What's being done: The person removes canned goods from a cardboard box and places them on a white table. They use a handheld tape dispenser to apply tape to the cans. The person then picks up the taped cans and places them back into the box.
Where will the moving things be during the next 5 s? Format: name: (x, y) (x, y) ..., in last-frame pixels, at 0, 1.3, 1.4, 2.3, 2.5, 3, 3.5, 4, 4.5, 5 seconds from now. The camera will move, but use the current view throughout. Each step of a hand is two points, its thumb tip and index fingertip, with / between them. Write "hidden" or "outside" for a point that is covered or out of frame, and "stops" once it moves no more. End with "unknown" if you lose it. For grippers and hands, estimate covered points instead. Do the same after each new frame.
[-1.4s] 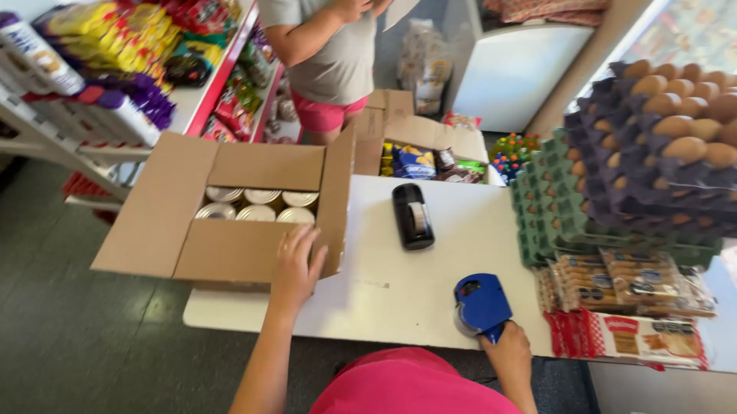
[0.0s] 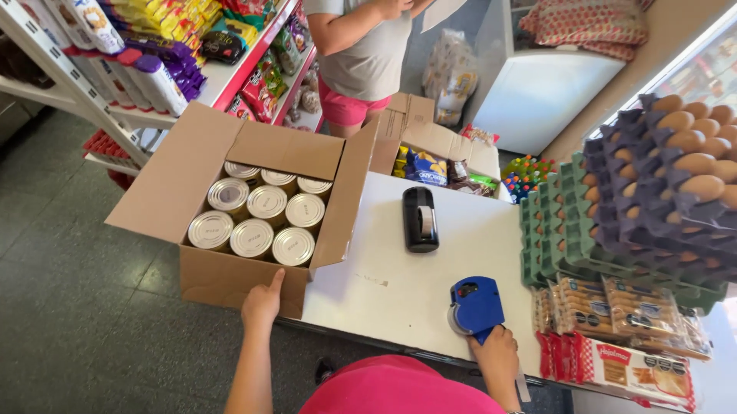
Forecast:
cardboard box of cans: (259, 213) (274, 218) stops
left hand: (281, 268)/(277, 306) (485, 372)/(454, 259) (483, 370)/(458, 262) (482, 358)/(457, 253) (485, 357)/(462, 252) (484, 354)/(463, 251) (486, 349)/(464, 248) (488, 348)/(463, 243) (485, 352)/(463, 244) (490, 355)/(466, 244)
right hand: (468, 339)/(495, 334) (536, 336)/(504, 323) (538, 322)/(501, 311) (503, 293)/(484, 302) (505, 293)/(488, 304) (510, 294)/(490, 302) (511, 289)/(491, 296) (511, 286)/(491, 292) stops

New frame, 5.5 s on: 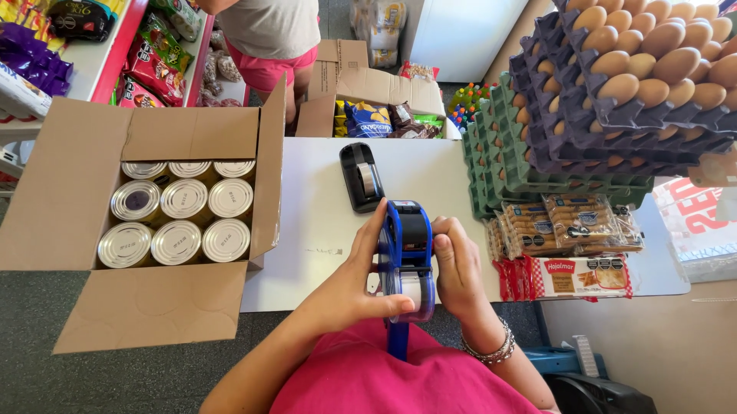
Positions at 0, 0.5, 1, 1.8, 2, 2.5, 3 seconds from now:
right hand: (442, 233)/(422, 242) (440, 223)/(443, 265) (444, 223)/(427, 264) (448, 228)/(435, 261) (447, 230)/(432, 256) (447, 229)/(431, 254) (454, 225)/(435, 251)

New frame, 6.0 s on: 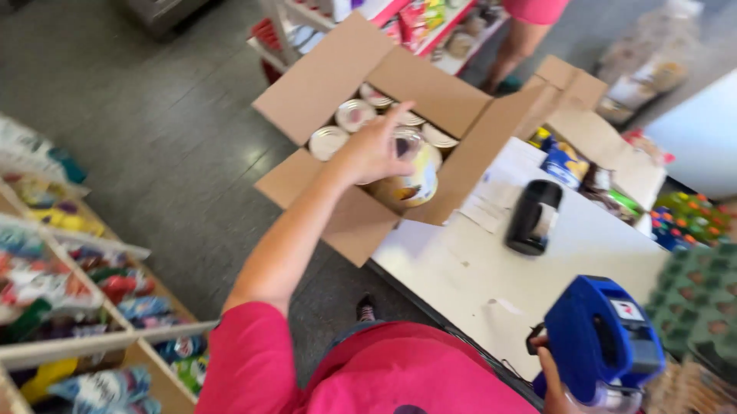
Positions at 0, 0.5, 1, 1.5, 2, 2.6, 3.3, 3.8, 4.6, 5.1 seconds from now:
blue price label gun: hidden (647, 389) (622, 401) (534, 315) (532, 294) (579, 331) (582, 344) (591, 353) (590, 364) (587, 369)
tin can with yellow label: (408, 168) (497, 284) (496, 258) (487, 260) (485, 260) (486, 262) (482, 264) (482, 264) (483, 267) (485, 271)
left hand: (413, 172)/(415, 105) (508, 298)/(515, 253) (500, 286)/(496, 234) (476, 291)/(488, 236) (474, 290)/(487, 238) (480, 257)/(483, 255) (477, 261)/(484, 256) (476, 256)/(483, 254) (475, 262)/(481, 259) (484, 255)/(485, 261)

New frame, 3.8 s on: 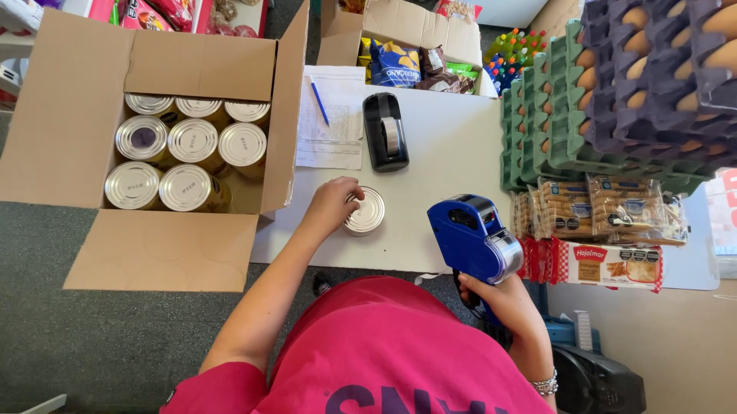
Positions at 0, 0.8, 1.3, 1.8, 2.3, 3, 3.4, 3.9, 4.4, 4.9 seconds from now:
blue price label gun: (473, 239) (476, 249) (475, 254) (473, 253) (470, 258) (476, 258) (473, 258) (495, 259) (496, 254) (489, 250)
tin can with yellow label: (364, 210) (364, 214) (367, 217) (365, 214) (365, 219) (365, 219) (369, 219) (373, 218) (448, 187) (448, 187)
left hand: (356, 206)/(361, 200) (356, 213)/(359, 208) (359, 203)/(363, 208) (356, 218)/(351, 217) (373, 213)/(374, 208) (371, 220)/(380, 201) (380, 222)/(385, 203) (382, 244)/(376, 190) (360, 214)/(362, 215) (227, 197)/(176, 170)
right hand: (452, 279)/(458, 284) (464, 287)/(466, 292) (463, 293)/(465, 299) (458, 293)/(463, 301) (452, 302)/(459, 307) (458, 302)/(465, 307) (457, 299)/(463, 304) (480, 293)/(481, 298) (481, 289)/(479, 294) (474, 284)/(471, 283)

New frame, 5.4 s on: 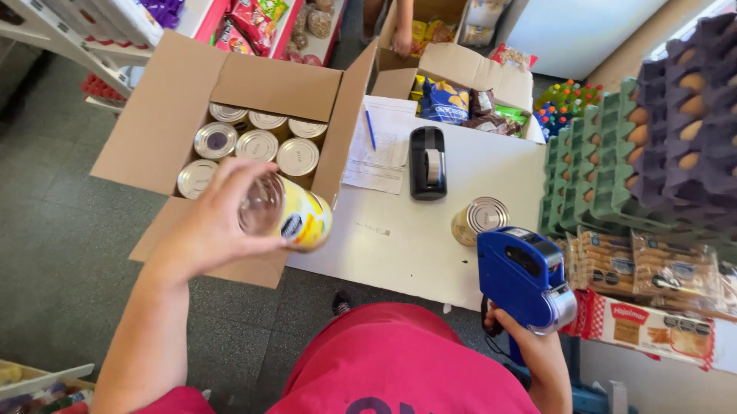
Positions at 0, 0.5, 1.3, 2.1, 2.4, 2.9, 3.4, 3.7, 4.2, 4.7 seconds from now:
blue price label gun: (524, 279) (544, 304) (514, 286) (497, 308) (516, 312) (524, 315) (526, 311) (551, 319) (578, 333) (570, 332)
tin can with yellow label: (286, 212) (423, 243) (432, 229) stops
left hand: (287, 247)/(277, 171) (407, 249)/(449, 233) (434, 238)/(449, 217) (439, 221)/(437, 215) (424, 216)/(422, 215) (425, 220)/(423, 218) (431, 216)/(435, 205) (436, 257)/(416, 203) (437, 250)/(432, 213) (425, 219)/(433, 217)
right hand: (498, 311)/(495, 306) (502, 321)/(504, 327) (474, 310)/(485, 295) (491, 309)/(505, 310) (491, 322)/(510, 325) (501, 325)/(519, 325) (496, 323)/(517, 316) (514, 333)/(534, 318) (536, 339)/(554, 330) (530, 338)/(546, 329)

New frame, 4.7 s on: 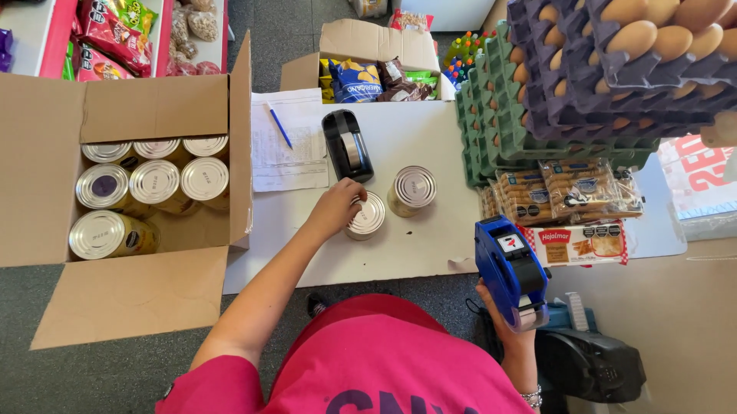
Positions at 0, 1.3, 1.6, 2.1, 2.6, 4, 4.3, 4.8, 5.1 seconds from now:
blue price label gun: (510, 273) (510, 285) (510, 287) (505, 284) (500, 282) (472, 252) (468, 266) (474, 255) (469, 265)
tin can with yellow label: (364, 215) (363, 217) (364, 216) (365, 216) (365, 214) (408, 215) stops
tin can with yellow label: (206, 181) (206, 181) (206, 181) (206, 181) (206, 181) (199, 182) (194, 188) (321, 257) (357, 236)
left hand: (356, 206)/(363, 202) (367, 204)/(360, 209) (367, 205)/(365, 209) (373, 203)/(372, 205) (371, 211)/(375, 196) (208, 202)/(178, 157) (217, 207)/(184, 145) (323, 292)/(324, 214) (350, 264)/(370, 215)
right hand: (478, 289)/(489, 276) (478, 302)/(489, 289) (478, 304)/(492, 290) (476, 303)/(487, 290) (473, 303)/(483, 290) (430, 275)/(433, 282) (426, 286)/(421, 286) (441, 286)/(435, 276) (444, 298)/(440, 288)

